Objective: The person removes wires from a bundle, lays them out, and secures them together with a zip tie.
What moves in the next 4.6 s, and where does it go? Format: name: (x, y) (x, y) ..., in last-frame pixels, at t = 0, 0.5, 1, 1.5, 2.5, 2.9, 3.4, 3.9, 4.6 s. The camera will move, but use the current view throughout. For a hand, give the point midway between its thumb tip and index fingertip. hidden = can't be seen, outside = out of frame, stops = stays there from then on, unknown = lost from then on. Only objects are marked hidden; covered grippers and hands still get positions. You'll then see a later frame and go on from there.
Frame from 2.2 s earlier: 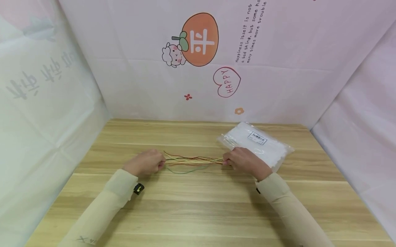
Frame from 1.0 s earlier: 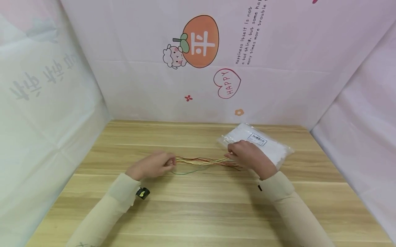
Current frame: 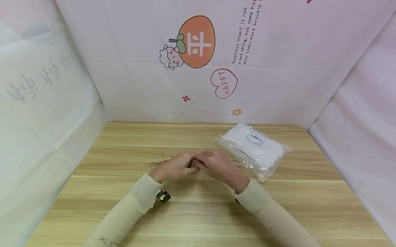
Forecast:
left hand: (204, 167) (206, 166) (197, 170) (188, 168) (161, 166) (160, 166) (158, 166) (161, 166) (161, 164)
right hand: (199, 162) (200, 162) (209, 165) (220, 165) (241, 161) (242, 162) (240, 163) (239, 163) (235, 164)

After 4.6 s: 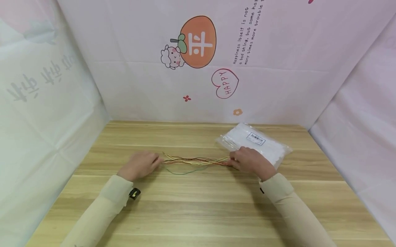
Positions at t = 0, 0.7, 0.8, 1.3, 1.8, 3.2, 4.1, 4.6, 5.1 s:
white zip tie: hidden hidden hidden hidden hidden hidden (232, 136) (227, 143) (224, 158)
left hand: (162, 163) (191, 163) (191, 165) stops
right hand: (236, 164) (247, 153) (250, 152) (250, 146) (246, 147) (252, 148) (238, 139) (233, 146) (224, 160)

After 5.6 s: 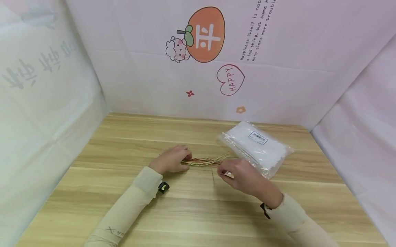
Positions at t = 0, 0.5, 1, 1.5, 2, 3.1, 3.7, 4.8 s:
white zip tie: (220, 171) (213, 173) (210, 172) (207, 169) (204, 168) (203, 168) (203, 171) (202, 163)
left hand: (194, 164) (196, 164) (196, 165) (196, 165) (197, 159) (204, 153) (206, 151) (206, 150)
right hand: (224, 175) (222, 178) (219, 179) (213, 177) (211, 176) (213, 181) (215, 186) (205, 164)

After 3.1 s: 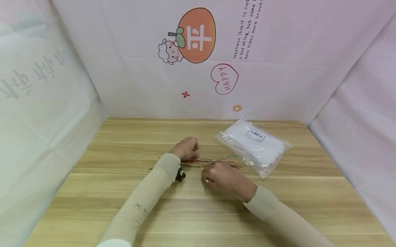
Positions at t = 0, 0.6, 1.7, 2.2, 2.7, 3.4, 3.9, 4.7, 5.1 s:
white zip tie: (201, 168) (201, 171) (199, 163) (200, 160) stops
right hand: (211, 180) (213, 186) (203, 164) (203, 157) (204, 153) (203, 152) (202, 151) stops

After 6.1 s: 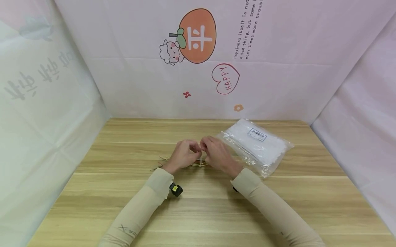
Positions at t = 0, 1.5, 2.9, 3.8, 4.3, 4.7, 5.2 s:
bundle of colored wires: (199, 163) (198, 161) (201, 161) (197, 154) (198, 157) (196, 156) (200, 158)
white zip tie: (201, 158) (199, 149) (201, 146) (197, 137) (203, 143) (199, 149) (204, 150)
left hand: (205, 153) (201, 161) (203, 163) (199, 156) (198, 159) (188, 160) (178, 161)
right hand: (210, 149) (204, 137) (206, 127) (205, 155) (208, 159) (214, 159) (225, 158)

